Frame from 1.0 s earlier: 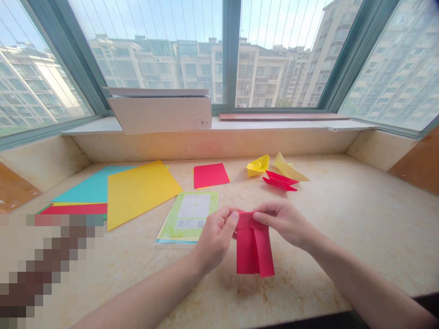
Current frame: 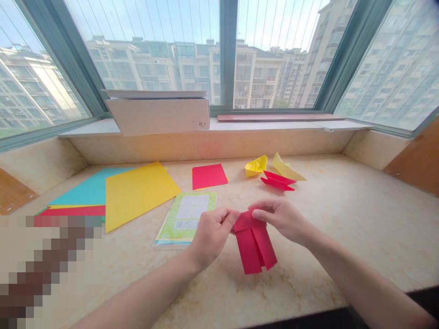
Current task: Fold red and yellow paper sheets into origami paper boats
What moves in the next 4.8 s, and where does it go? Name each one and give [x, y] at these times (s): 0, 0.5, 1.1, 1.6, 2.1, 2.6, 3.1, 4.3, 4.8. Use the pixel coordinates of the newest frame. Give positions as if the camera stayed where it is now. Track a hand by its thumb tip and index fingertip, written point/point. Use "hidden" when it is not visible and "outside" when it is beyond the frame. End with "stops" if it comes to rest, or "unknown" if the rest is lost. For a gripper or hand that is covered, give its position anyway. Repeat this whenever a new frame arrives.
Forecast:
partly folded red paper: [254, 241] [255, 238] [256, 250] [244, 218] [254, 226] [252, 224] [254, 227] [257, 239] [250, 227]
left hand: [239, 211]/[239, 227] [246, 218]/[242, 233] [252, 236]/[250, 251] [240, 212]/[236, 216] [256, 231]/[258, 229] [256, 225]/[256, 226] [258, 229]/[257, 227] [260, 242]/[261, 245] [247, 216]/[253, 232]
right hand: [250, 213]/[247, 216] [249, 213]/[248, 223] [248, 227]/[250, 237] [249, 213]/[246, 214] [251, 208]/[252, 204] [247, 214]/[245, 217] [247, 217]/[246, 220] [245, 225]/[248, 231] [249, 214]/[243, 222]

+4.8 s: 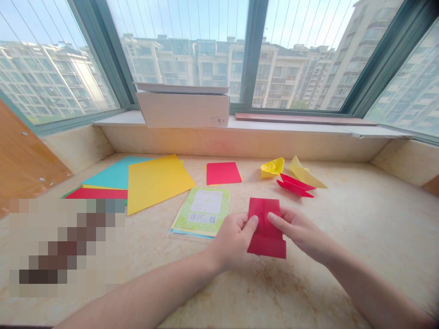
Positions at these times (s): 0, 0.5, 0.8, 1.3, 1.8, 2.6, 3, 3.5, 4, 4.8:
partly folded red paper: [265, 228] [262, 219] [264, 222] [269, 229] [270, 235] [260, 221] [262, 223] [266, 229] [268, 237] [268, 237]
left hand: [264, 216]/[267, 233] [258, 209]/[258, 216] [262, 211]/[259, 207] [258, 213]/[260, 215] [253, 216]/[259, 221] [261, 214]/[255, 210] [262, 213]/[257, 219] [267, 223]/[262, 219] [270, 228]/[265, 233] [266, 223]/[264, 236]
right hand: [267, 215]/[258, 222] [263, 218]/[253, 204] [267, 213]/[259, 206] [274, 218]/[259, 218] [277, 222]/[272, 229] [263, 217]/[261, 200] [265, 214]/[259, 221] [263, 215]/[264, 223] [260, 215]/[265, 225] [265, 213]/[264, 226]

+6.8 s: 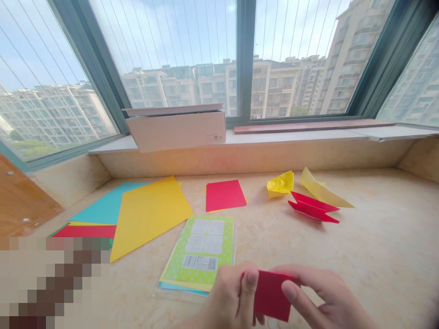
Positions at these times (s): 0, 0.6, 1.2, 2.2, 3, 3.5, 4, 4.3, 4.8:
partly folded red paper: [271, 294] [270, 264] [274, 266] [282, 306] [272, 285] [272, 278] [270, 276] [262, 265] [272, 278]
left hand: [258, 270]/[265, 309] [260, 248]/[269, 272] [273, 263]/[276, 266] [281, 289]/[278, 302] [259, 253]/[260, 277] [274, 260]/[280, 275] [277, 264]/[281, 286] [268, 255]/[275, 268] [279, 269]/[285, 283]
right hand: [279, 284]/[271, 302] [281, 260]/[270, 271] [279, 257]/[275, 276] [282, 279]/[289, 300] [276, 273]/[279, 286] [279, 267]/[276, 272] [277, 260]/[273, 262] [280, 262]/[271, 268] [290, 257]/[301, 291]

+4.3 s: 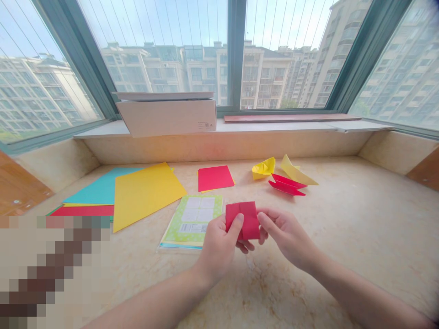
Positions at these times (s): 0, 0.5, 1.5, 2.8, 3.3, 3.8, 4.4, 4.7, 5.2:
partly folded red paper: [243, 221] [249, 229] [254, 233] [251, 225] [258, 234] [248, 232] [254, 230] stops
left hand: [247, 213]/[252, 224] [254, 221]/[258, 232] [257, 225]/[259, 236] [251, 223]/[246, 218] [257, 230]/[255, 229] [248, 221]/[246, 226] [257, 227]/[260, 230] [257, 228]/[261, 228] [258, 228]/[259, 226]
right hand: [255, 217]/[249, 224] [262, 212]/[268, 235] [262, 228]/[273, 254] [258, 226]/[259, 238] [261, 221]/[260, 226] [255, 232]/[252, 236] [258, 221]/[257, 231] [259, 221]/[254, 229] [258, 221]/[252, 227]

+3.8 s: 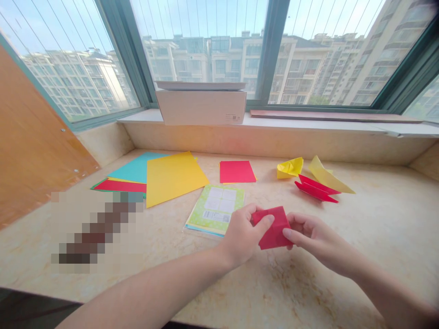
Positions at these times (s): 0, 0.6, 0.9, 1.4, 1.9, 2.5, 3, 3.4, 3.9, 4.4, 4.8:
partly folded red paper: [272, 228] [278, 226] [279, 226] [279, 226] [278, 226] [275, 223] [277, 220] [280, 223] [279, 227] [281, 225] [275, 226]
left hand: [273, 217]/[270, 222] [283, 225]/[284, 228] [283, 225]/[286, 226] [284, 225]/[284, 224] [284, 222]/[282, 223] [280, 221]/[269, 217] [266, 215]/[276, 215] [285, 220]/[275, 219] [278, 215]/[283, 238] [277, 208]/[279, 215] [267, 203]/[275, 223]
right hand: [281, 229]/[276, 232] [285, 218]/[281, 228] [286, 219]/[278, 226] [285, 219]/[276, 224] [285, 217]/[277, 222] [285, 219]/[280, 214] [291, 207]/[282, 206] [288, 213]/[282, 211] [284, 225]/[279, 223] [285, 222]/[280, 217] [285, 232]/[268, 221]

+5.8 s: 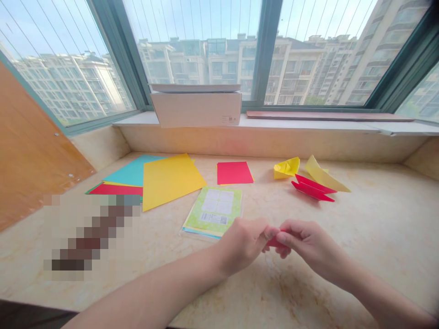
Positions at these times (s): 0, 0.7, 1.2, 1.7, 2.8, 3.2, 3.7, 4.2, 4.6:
partly folded red paper: [276, 239] [274, 222] [276, 223] [274, 217] [272, 222] [274, 220] [281, 217] [291, 232] [295, 232]
left hand: [276, 227]/[273, 247] [274, 215]/[272, 249] [278, 217]/[276, 250] [280, 222]/[280, 243] [277, 219]/[279, 221] [268, 214]/[259, 202] [270, 222]/[268, 208] [291, 257]/[299, 253] [297, 279]/[303, 248]
right hand: [274, 232]/[273, 245] [275, 230]/[278, 265] [277, 230]/[282, 250] [276, 223]/[282, 254] [275, 225]/[272, 212] [287, 218]/[275, 207] [292, 208]/[285, 196] [295, 200]/[292, 196] [293, 201]/[290, 195]

